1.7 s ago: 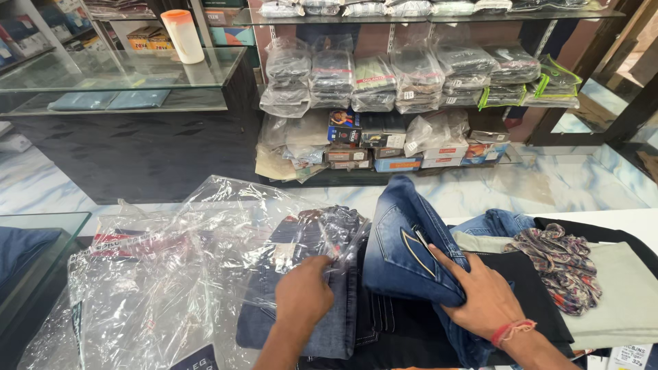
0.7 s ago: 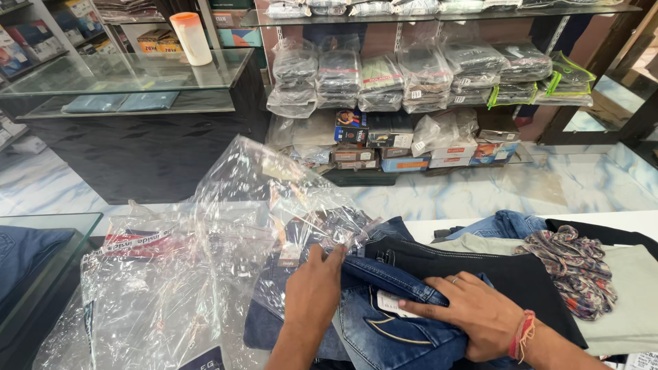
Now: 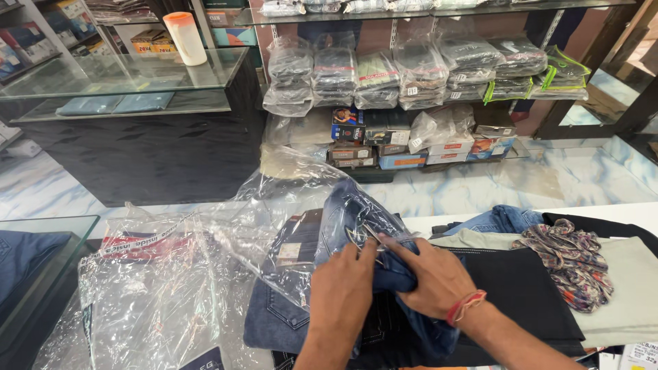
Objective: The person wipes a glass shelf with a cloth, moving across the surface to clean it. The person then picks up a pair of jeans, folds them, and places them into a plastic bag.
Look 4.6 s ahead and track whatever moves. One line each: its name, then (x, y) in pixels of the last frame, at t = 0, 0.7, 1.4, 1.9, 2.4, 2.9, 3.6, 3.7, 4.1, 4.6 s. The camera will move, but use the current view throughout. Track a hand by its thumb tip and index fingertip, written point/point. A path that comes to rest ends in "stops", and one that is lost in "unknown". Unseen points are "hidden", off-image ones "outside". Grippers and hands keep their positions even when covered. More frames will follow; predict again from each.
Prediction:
dark blue jeans with tan patch: (375, 252) (363, 246) (362, 250) (356, 252) (365, 258) (362, 258) (347, 255) (348, 255) (355, 258) (363, 198)
clear plastic bag: (306, 224) (343, 231) (352, 241) (355, 246) (364, 259) (365, 263) (354, 265) (355, 265) (359, 264) (363, 198)
left hand: (362, 267)/(367, 243) (441, 299)/(436, 278) (381, 315)/(384, 285) (382, 327)/(388, 282) (411, 327)/(416, 299) (413, 332)/(411, 300) (361, 285)/(326, 295) (361, 287)/(326, 296) (367, 287)/(326, 302) (327, 259)/(324, 217)
right hand: (399, 288)/(382, 235) (366, 278)/(381, 217) (385, 261)/(400, 239) (398, 267)/(386, 269) (388, 258)/(376, 261) (390, 300)/(385, 301) (350, 242)/(345, 238) (356, 254)/(354, 239) (374, 312)/(381, 274) (338, 259)/(333, 196)

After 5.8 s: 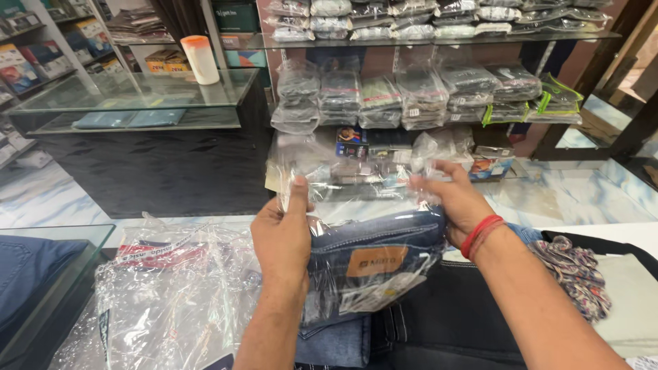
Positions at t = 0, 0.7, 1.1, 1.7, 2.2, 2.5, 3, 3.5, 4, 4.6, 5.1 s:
dark blue jeans with tan patch: (370, 267) (338, 266) (323, 274) (301, 274) (296, 274) (300, 282) (301, 284) (282, 286) (278, 283) (285, 283) (289, 285)
clear plastic bag: (367, 245) (338, 266) (323, 270) (301, 272) (296, 272) (300, 280) (301, 283) (282, 285) (280, 283) (286, 282) (290, 284)
faded grey-blue jeans with brown patch: (331, 334) (331, 334) (331, 334) (331, 334) (331, 334) (331, 334) (331, 334) (289, 224) (253, 211) (273, 196) (347, 198)
left hand: (300, 180)/(312, 207) (269, 206)/(296, 215) (293, 231)/(267, 235) (286, 248)/(254, 256) (359, 278)/(337, 253) (355, 276)/(336, 254) (359, 294)/(333, 253) (339, 292)/(315, 256) (330, 289)/(304, 252) (329, 283)/(307, 252) (336, 287)/(311, 261)
right hand: (420, 184)/(429, 168) (375, 255)/(381, 235) (356, 215)/(376, 210) (318, 258)/(357, 227) (354, 271)/(356, 249) (351, 268)/(357, 249) (371, 261)/(364, 254) (335, 252)/(364, 250) (345, 245)/(366, 245) (378, 217)/(405, 211) (404, 181)/(438, 165)

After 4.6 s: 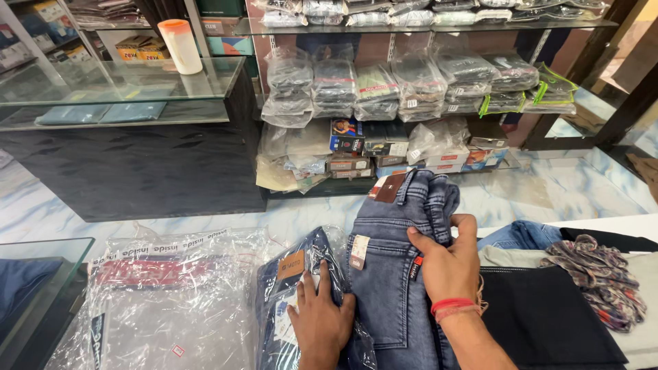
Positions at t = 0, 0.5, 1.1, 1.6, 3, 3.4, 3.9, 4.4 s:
dark blue jeans with tan patch: (306, 306) (309, 307) (278, 331) stops
clear plastic bag: (307, 305) (310, 306) (276, 332) stops
faded grey-blue jeans with brown patch: (401, 267) (437, 233) (379, 277) (360, 281) (354, 298) (356, 306) (367, 303) (352, 290)
left hand: (349, 298)/(321, 264) (356, 301)/(326, 272) (288, 290)/(313, 286) (328, 287)/(310, 279) (338, 330)/(322, 330) (346, 336)/(326, 316) (361, 338)/(331, 321) (346, 321)/(348, 325)
right hand: (412, 228)/(442, 220) (454, 190)/(495, 171) (405, 290)/(415, 285) (474, 278)/(444, 273) (381, 316)/(422, 289) (392, 323)/(401, 297) (389, 317)/(415, 266) (347, 311)/(365, 290)

